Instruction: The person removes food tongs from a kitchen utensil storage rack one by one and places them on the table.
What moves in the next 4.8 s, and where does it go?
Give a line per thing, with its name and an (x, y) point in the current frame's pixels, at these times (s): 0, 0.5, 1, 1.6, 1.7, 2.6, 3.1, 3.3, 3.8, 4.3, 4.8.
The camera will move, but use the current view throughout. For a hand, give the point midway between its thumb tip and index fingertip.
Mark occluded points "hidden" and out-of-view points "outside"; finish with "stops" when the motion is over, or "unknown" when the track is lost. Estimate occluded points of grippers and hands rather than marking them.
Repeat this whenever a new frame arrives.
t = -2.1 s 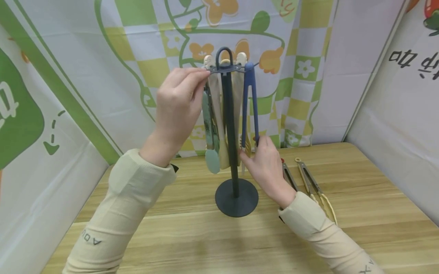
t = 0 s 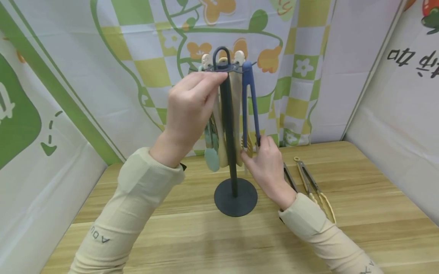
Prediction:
blue tongs with white tips: (250, 119) (253, 118) (261, 115) (269, 117) (271, 118) (283, 120) (292, 124) (296, 126) (305, 131) (314, 135) (321, 141)
right hand: (243, 146) (246, 143) (252, 141) (258, 142) (259, 143) (272, 143) (281, 145) (285, 147) (294, 151) (303, 151) (310, 157)

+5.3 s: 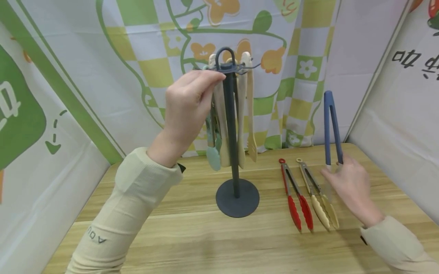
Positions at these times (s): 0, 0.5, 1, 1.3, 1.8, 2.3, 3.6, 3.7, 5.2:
blue tongs with white tips: (333, 148) (339, 157) (340, 165) (342, 170) (342, 178) (342, 184) (340, 191) stops
right hand: (323, 163) (329, 168) (331, 173) (332, 180) (332, 191) (332, 195) (330, 200) stops

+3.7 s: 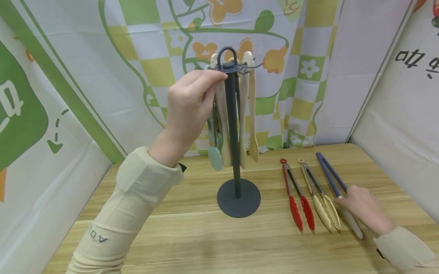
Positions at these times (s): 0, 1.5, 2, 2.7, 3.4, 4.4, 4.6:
right hand: (332, 201) (333, 201) (330, 193) (296, 157) (269, 148) (246, 143) (243, 144)

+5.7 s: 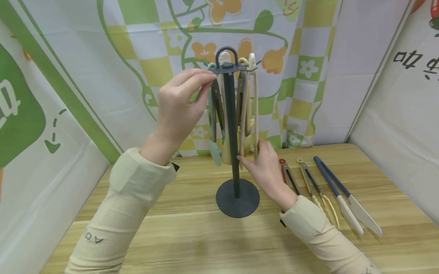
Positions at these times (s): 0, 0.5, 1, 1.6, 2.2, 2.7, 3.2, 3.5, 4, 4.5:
cream plastic tongs: (250, 111) (253, 111) (256, 110) (261, 109) (265, 109) (272, 109) (275, 112) (272, 117) (284, 122) (301, 125)
right hand: (240, 152) (245, 148) (247, 148) (250, 147) (255, 148) (262, 149) (263, 154) (262, 157) (275, 158) (290, 160)

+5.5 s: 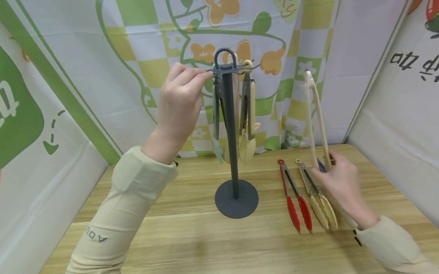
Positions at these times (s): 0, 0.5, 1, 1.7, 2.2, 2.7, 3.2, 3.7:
cream plastic tongs: (317, 130) (330, 134) (342, 139) (357, 147) (364, 155) (366, 166) (366, 174) (363, 182)
right hand: (308, 163) (322, 163) (333, 168) (349, 173) (356, 179) (360, 185) (361, 195) (359, 203)

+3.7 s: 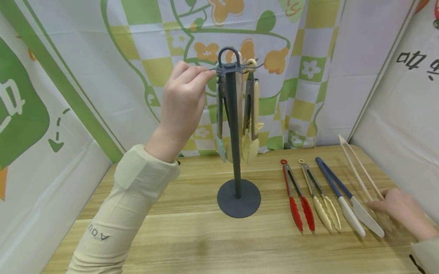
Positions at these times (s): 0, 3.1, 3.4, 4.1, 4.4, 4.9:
cream plastic tongs: (368, 183) hidden (361, 193) stops

